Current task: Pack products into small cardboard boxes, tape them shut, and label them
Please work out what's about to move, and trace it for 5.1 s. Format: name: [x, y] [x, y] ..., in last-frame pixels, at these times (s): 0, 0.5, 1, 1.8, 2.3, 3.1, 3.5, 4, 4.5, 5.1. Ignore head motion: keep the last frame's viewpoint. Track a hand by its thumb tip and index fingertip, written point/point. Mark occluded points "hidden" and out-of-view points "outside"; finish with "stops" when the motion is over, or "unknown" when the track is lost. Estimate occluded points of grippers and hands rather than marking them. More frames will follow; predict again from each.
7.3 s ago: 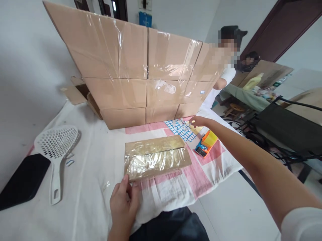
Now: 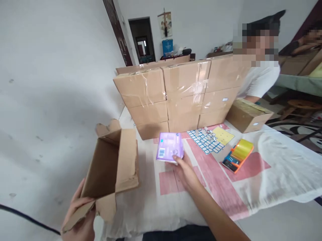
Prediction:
small cardboard box with taped flaps: [110, 171] [156, 201] [155, 206] [154, 222] [166, 203] [166, 193] [167, 193] [169, 193] [167, 195] [164, 188]
purple tissue pack: [170, 147] [159, 171] [159, 157] [143, 179] [158, 191] [167, 187] [163, 187] [165, 182] stops
left hand: [94, 199]/[89, 199] [127, 183]/[125, 190] unknown
right hand: [173, 155]/[175, 148] [172, 163]/[162, 166] [179, 153]/[160, 153] [151, 195]/[142, 159] [168, 198]/[144, 195] [172, 200]/[158, 196] [168, 197]/[154, 193] [213, 160]/[198, 147] [204, 184]/[180, 171] [196, 186]/[177, 175]

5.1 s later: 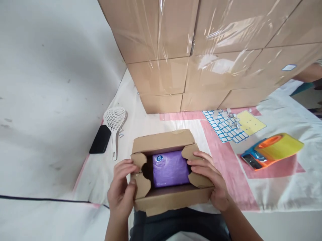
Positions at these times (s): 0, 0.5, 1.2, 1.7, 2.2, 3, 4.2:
small cardboard box with taped flaps: [169, 174] [169, 184] [165, 169] [168, 168] [163, 160] [166, 146] [163, 152]
orange and blue tape dispenser: [272, 151] [272, 151] [272, 151] [272, 151] [272, 151] [262, 154] [231, 180]
left hand: [134, 177]/[136, 168] [138, 188]/[139, 172] [137, 181]/[124, 153] [159, 180]/[161, 160] [170, 176]/[168, 157] [171, 161]/[174, 144] [211, 197]/[221, 200]
right hand: [219, 196]/[191, 170] [209, 187]/[201, 180] [197, 162]/[202, 133] [206, 165]/[193, 151] [251, 168]/[264, 157] [263, 152]/[259, 148] [240, 168]/[221, 160]

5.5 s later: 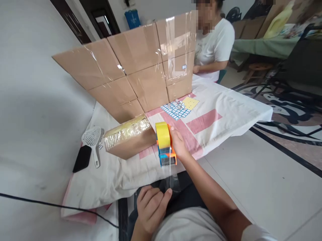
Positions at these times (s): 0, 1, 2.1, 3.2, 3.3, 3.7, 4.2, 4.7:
orange and blue tape dispenser: [165, 143] [160, 161] [161, 155] [161, 160] stops
strip of clear tape: [170, 179] hidden [159, 192] hidden hidden hidden hidden hidden
left hand: [162, 190]/[170, 191] [157, 159]/[149, 135] [157, 180]/[147, 170] [164, 184]/[155, 170] [164, 184]/[155, 169] [164, 185]/[155, 171] [166, 186]/[152, 172] [166, 185]/[149, 172]
right hand: [171, 126]/[163, 132] [169, 150]/[153, 144] [164, 146]/[158, 143] [164, 140]/[156, 149] [164, 140]/[156, 148] [165, 140]/[158, 148] [162, 141]/[157, 148] [159, 141]/[156, 149]

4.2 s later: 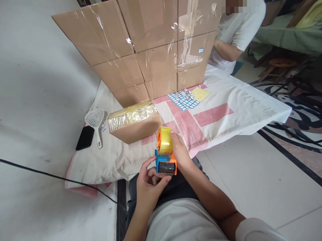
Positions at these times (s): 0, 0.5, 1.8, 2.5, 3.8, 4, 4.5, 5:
small cardboard box with taped flaps: [134, 122] [134, 122] [134, 122] [134, 122] [134, 122] [133, 120] [136, 119] [132, 128]
orange and blue tape dispenser: [165, 151] [164, 151] [170, 142] [212, 105] [210, 103] stops
strip of clear tape: hidden hidden [147, 165] [130, 150] [109, 120] [114, 119] hidden hidden
left hand: [170, 174]/[155, 159] [170, 173]/[152, 158] [152, 166]/[144, 162] [134, 153]/[123, 145] [101, 130]/[100, 124] [109, 130]/[109, 122] [122, 135]/[117, 129] [119, 140]/[113, 136]
right hand: [169, 128]/[163, 136] [167, 128]/[162, 136] [186, 120]/[174, 125] [220, 93]/[218, 95] [115, 113]/[116, 114] [117, 113]/[118, 114] [143, 92]/[143, 92] [202, 85]/[200, 87]

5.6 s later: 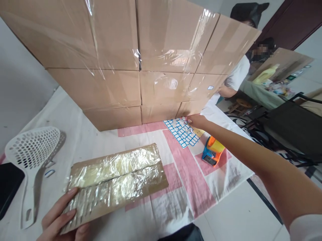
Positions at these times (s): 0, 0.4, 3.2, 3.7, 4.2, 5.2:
small cardboard box with taped flaps: [116, 184] [119, 183] hidden [134, 155] [312, 106] [230, 97]
left hand: [88, 216]/[74, 217] [89, 210]/[79, 212] unknown
right hand: [190, 124]/[187, 122] [188, 118]/[187, 120] [156, 188]/[149, 165] [147, 203]/[144, 160] [281, 147]/[304, 129] [198, 103]/[199, 111]

